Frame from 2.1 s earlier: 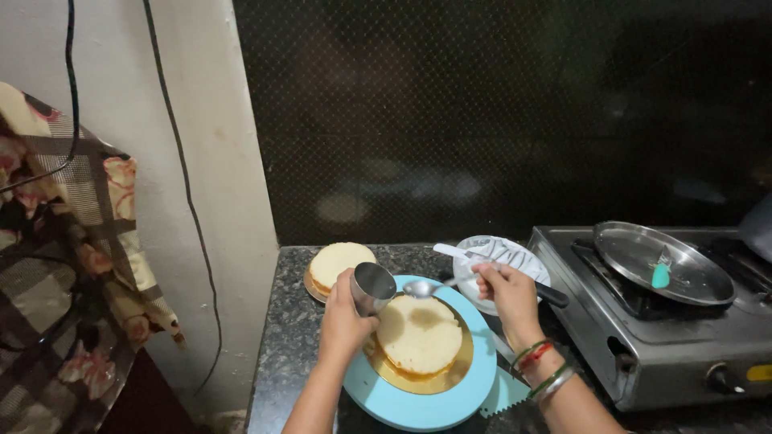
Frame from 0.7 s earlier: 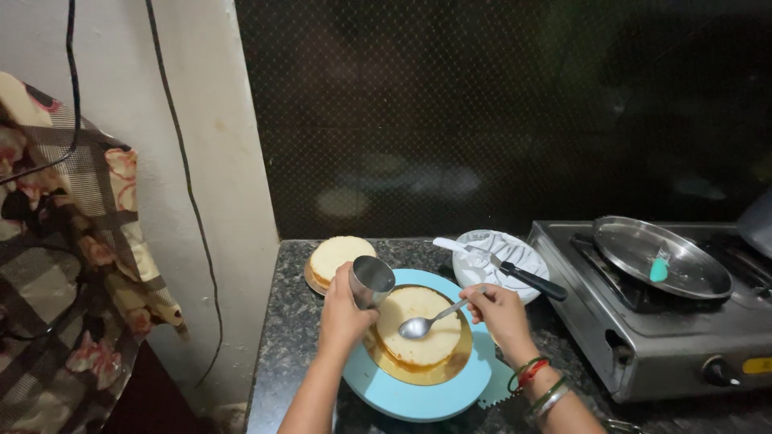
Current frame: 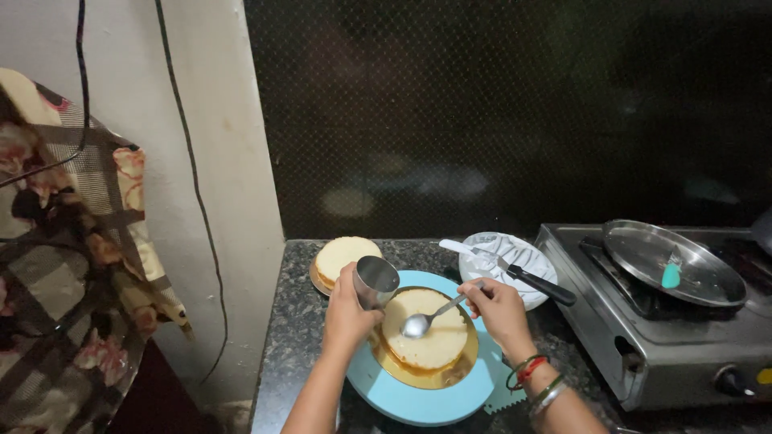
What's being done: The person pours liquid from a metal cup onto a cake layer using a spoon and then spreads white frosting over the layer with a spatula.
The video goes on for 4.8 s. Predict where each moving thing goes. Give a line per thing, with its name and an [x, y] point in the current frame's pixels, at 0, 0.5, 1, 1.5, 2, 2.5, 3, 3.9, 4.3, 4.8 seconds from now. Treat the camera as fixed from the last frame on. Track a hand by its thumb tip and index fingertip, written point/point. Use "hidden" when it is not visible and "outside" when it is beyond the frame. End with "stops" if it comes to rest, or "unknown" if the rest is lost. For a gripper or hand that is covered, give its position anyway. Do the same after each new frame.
metal spoon: [439, 313] [455, 282] [492, 304] [465, 325] [469, 326] [472, 312] [405, 268] [449, 287] [465, 313] [446, 294]
right hand: [466, 287]/[459, 293] [479, 265]/[476, 271] [522, 279]/[520, 282] [495, 293]/[488, 299] [490, 290]/[487, 297] [487, 283]/[488, 280] [431, 257]/[422, 258] [487, 265]/[478, 270] [496, 292]/[487, 294] [464, 285]/[459, 283]

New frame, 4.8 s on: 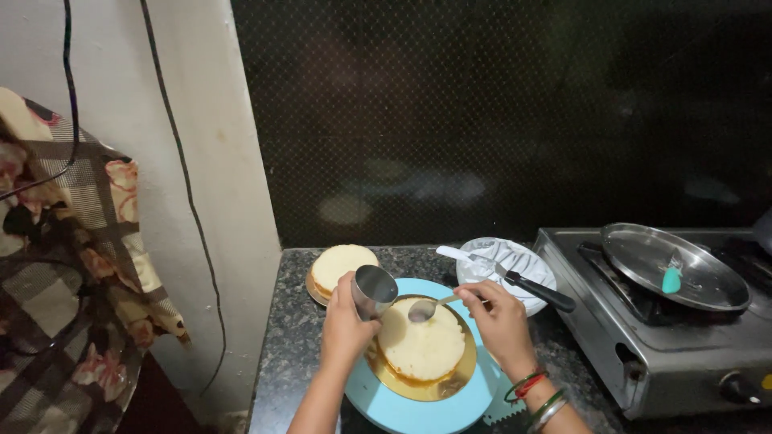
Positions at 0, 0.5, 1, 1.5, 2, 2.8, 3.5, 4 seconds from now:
steel cup: [374, 291] [389, 268] [420, 225] [417, 216] [406, 236] [417, 245] stops
metal spoon: [444, 303] [419, 249] [439, 210] [432, 200] [432, 211] [432, 226] stops
black-handled icing spatula: [507, 275] [507, 275] [507, 275] [507, 275] [507, 275] [482, 250] [526, 245] [552, 255]
left hand: [378, 325]/[354, 271] [400, 298]/[375, 249] [430, 249]/[407, 205] [409, 227]/[396, 193] [394, 230]/[391, 206] [407, 224]/[402, 229] [451, 262]/[448, 254] [478, 243]/[458, 266]
right hand: [462, 292]/[458, 291] [450, 225]/[440, 228] [417, 219]/[434, 185] [407, 223]/[436, 171] [397, 243]/[418, 197] [474, 248]/[476, 234] [525, 266]/[532, 253] [541, 266]/[544, 263]

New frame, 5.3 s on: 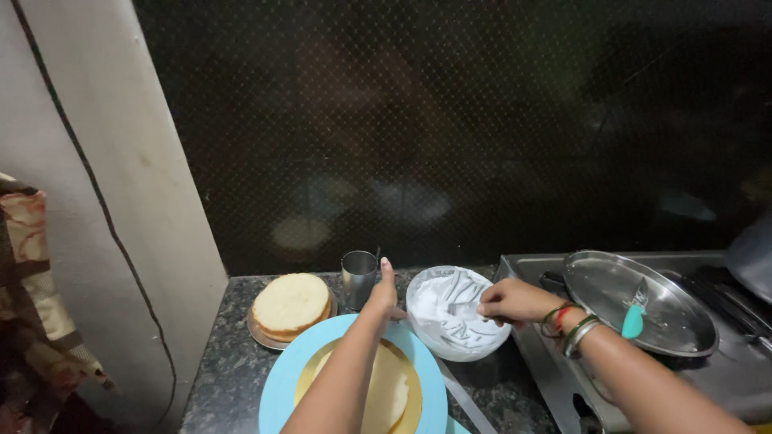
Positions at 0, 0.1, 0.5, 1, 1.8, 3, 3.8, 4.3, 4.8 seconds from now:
black-handled icing spatula: [480, 310] [481, 296] [449, 325] [408, 399] [373, 414] [372, 401] [375, 396] [369, 400] [367, 408]
left hand: [385, 260]/[388, 282] [373, 255]/[376, 275] [319, 266]/[336, 293] [308, 341]/[308, 330] [312, 359]/[295, 349] [304, 350]/[289, 347] [291, 339]/[291, 331] [295, 340]/[278, 354] [291, 337]/[298, 337]
right hand: [479, 308]/[487, 320] [482, 294]/[485, 308] [454, 320]/[439, 316] [440, 412]/[411, 391] [412, 422]/[384, 404] [412, 412]/[383, 391] [404, 411]/[386, 388] [411, 410]/[385, 392] [398, 418]/[377, 395]

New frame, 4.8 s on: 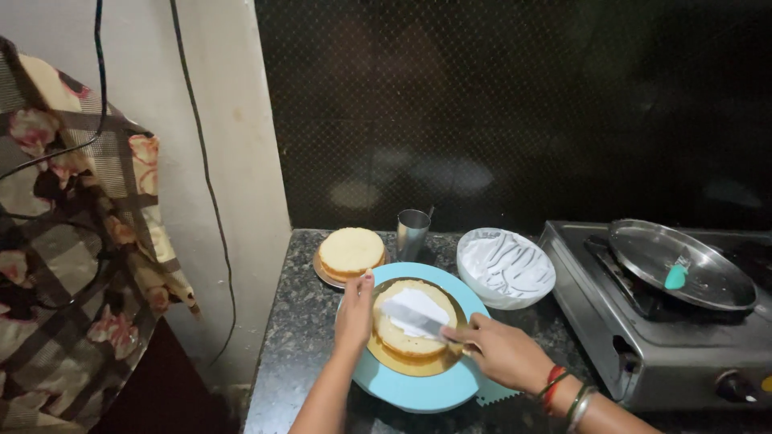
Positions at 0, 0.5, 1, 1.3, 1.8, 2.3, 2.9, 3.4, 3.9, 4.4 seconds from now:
black-handled icing spatula: [444, 332] [457, 317] [531, 253] [542, 254] [537, 272] [536, 277] [463, 309] [485, 305] [462, 307] [459, 313]
left hand: [366, 278]/[366, 282] [367, 265]/[354, 280] [413, 216]/[414, 237] [469, 212]/[459, 231] [469, 209]/[465, 231] [392, 215]/[398, 222] [364, 269]/[369, 266] [368, 265]/[367, 273] [366, 276]/[362, 280] [366, 276]/[365, 275]
right hand: [464, 349]/[442, 331] [468, 335]/[460, 323] [533, 255]/[530, 254] [546, 256]/[542, 256] [543, 269]/[530, 269] [545, 269]/[532, 273] [490, 328]/[464, 315] [517, 324]/[488, 306] [485, 326]/[463, 307] [478, 328]/[462, 315]

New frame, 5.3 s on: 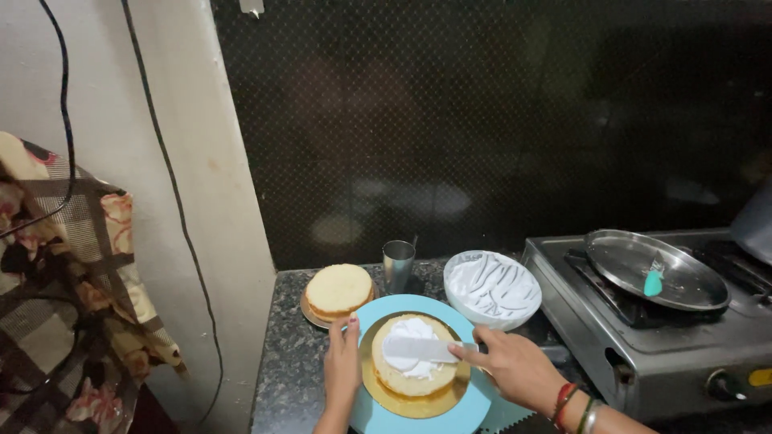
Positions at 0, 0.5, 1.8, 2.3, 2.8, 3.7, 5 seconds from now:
black-handled icing spatula: [450, 352] [454, 368] [451, 364] [456, 342] [455, 345] [455, 363] [452, 358]
right hand: [489, 366]/[448, 351] [480, 381]/[455, 368] [477, 376]/[455, 365] [475, 352]/[455, 337] [477, 356]/[453, 345] [475, 370]/[456, 359] [483, 372]/[451, 358]

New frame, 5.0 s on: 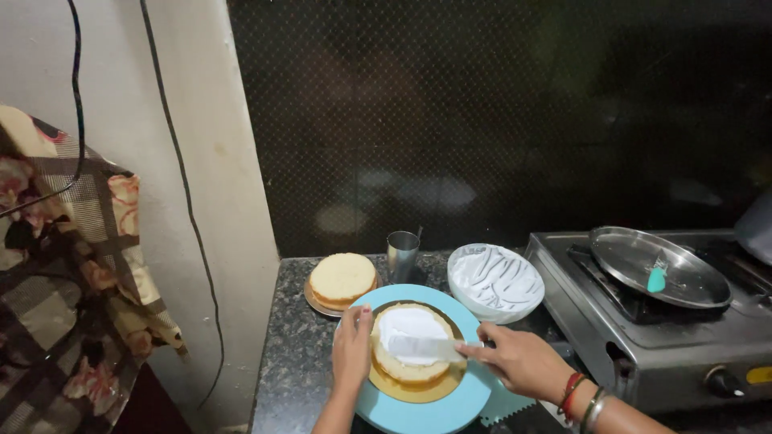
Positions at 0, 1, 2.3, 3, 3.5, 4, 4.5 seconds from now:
black-handled icing spatula: [455, 350] [453, 353] [454, 350] [455, 334] [457, 352] [473, 342] [542, 284]
left hand: [365, 311]/[363, 310] [360, 307]/[359, 314] [374, 304]/[352, 310] [380, 306]/[350, 314] [370, 303]/[341, 315] [377, 300]/[347, 313] [447, 243]/[449, 256]
right hand: [485, 364]/[453, 350] [472, 371]/[451, 356] [476, 369]/[456, 351] [470, 348]/[457, 335] [478, 368]/[458, 353] [503, 357]/[486, 351] [548, 285]/[544, 284]

